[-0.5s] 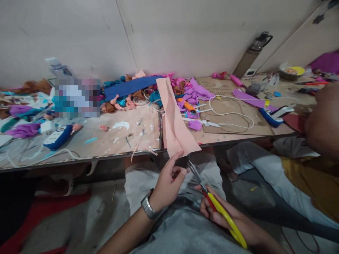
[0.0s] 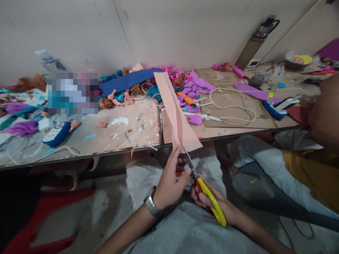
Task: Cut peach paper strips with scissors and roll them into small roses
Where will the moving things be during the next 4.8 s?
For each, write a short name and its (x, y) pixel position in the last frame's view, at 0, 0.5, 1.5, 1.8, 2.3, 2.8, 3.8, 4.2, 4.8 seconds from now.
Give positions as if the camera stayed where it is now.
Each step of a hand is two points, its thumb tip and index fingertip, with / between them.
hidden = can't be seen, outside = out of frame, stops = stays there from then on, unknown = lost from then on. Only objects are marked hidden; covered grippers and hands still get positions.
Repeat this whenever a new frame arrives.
peach paper strip: (175, 113) (174, 115) (174, 117) (173, 116) (174, 117) (173, 118) (173, 118) stops
scissors with yellow and red handles: (198, 181) (194, 176) (192, 173) stops
left hand: (190, 170)/(181, 147) (188, 172)/(178, 150) (187, 177)/(177, 153) (186, 177)/(176, 153) (187, 178)/(176, 153) (185, 178)/(176, 154) (184, 177)/(175, 153) (184, 178)/(175, 154) (185, 182)/(177, 156)
right hand: (198, 193)/(190, 181) (199, 182)/(192, 192) (191, 176)/(184, 178) (190, 177)/(183, 174) (188, 179)/(182, 171) (187, 180)/(182, 170) (186, 180)/(180, 173) (189, 181)/(182, 177) (190, 179)/(183, 180)

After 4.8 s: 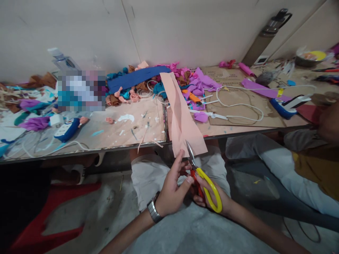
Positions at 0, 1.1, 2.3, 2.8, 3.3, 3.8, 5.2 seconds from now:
peach paper strip: (181, 116) (182, 120) (182, 120) (182, 120) (183, 120) (183, 120) (186, 127)
left hand: (191, 177)/(182, 152) (192, 185)/(185, 158) (193, 185)/(185, 158) (192, 184)/(184, 157) (190, 182)/(180, 156) (189, 183)/(181, 157) (194, 207)/(189, 170)
right hand: (195, 175)/(188, 176) (197, 168)/(192, 182) (193, 170)/(188, 173) (192, 172)/(187, 172) (197, 173)/(189, 172) (196, 172)/(190, 177) (196, 166)/(192, 173)

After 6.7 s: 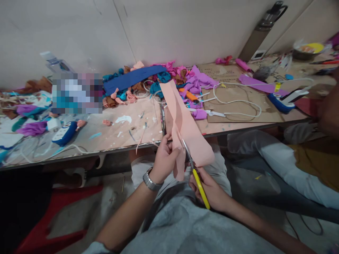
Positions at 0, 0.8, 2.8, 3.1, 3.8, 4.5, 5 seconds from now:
peach paper strip: (183, 127) (184, 131) (188, 133) (188, 134) (190, 134) stops
scissors with yellow and red handles: (194, 171) (198, 168) (200, 167) (199, 169) (200, 172) (197, 174) (197, 174)
left hand: (184, 146)/(175, 133) (185, 151)/(181, 145) (187, 158)/(177, 159) (189, 157)/(180, 137) (185, 142)/(183, 133) (184, 137)/(185, 135) (183, 142)/(186, 132)
right hand: (189, 176)/(189, 174) (196, 173)/(194, 179) (193, 171)/(192, 163) (194, 173)/(190, 165) (196, 177)/(190, 166) (194, 178)/(188, 171) unknown

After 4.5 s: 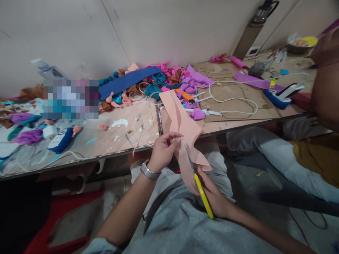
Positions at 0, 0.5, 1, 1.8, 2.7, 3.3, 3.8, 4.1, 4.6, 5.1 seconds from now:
peach paper strip: (187, 134) (187, 133) (185, 132) (183, 132) stops
left hand: (180, 139)/(182, 136) (180, 144)/(183, 133) (181, 142)/(181, 130) (185, 143)/(182, 127) (182, 145)/(178, 121) (182, 146)/(178, 121) (182, 147)/(178, 119) (181, 147)/(177, 118) (182, 147)/(175, 117) (181, 145)/(182, 125)

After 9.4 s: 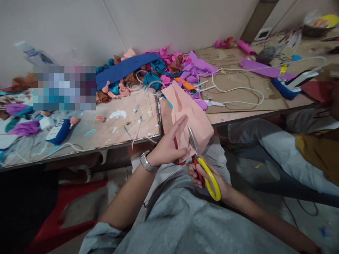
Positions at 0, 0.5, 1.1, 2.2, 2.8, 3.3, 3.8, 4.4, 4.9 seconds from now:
left hand: (189, 150)/(190, 116) (192, 152)/(188, 118) (191, 152)/(188, 117) (192, 146)/(184, 116) (188, 140)/(187, 118) (189, 141)/(187, 117) (192, 148)/(187, 120) (192, 159)/(186, 131) unknown
right hand: (195, 166)/(194, 167) (196, 162)/(193, 164) (195, 162)/(193, 162) (193, 162)/(190, 158) (197, 168)/(192, 172) (198, 169)/(192, 171) (197, 165)/(191, 162) (196, 165)/(191, 159) (196, 164)/(188, 163)

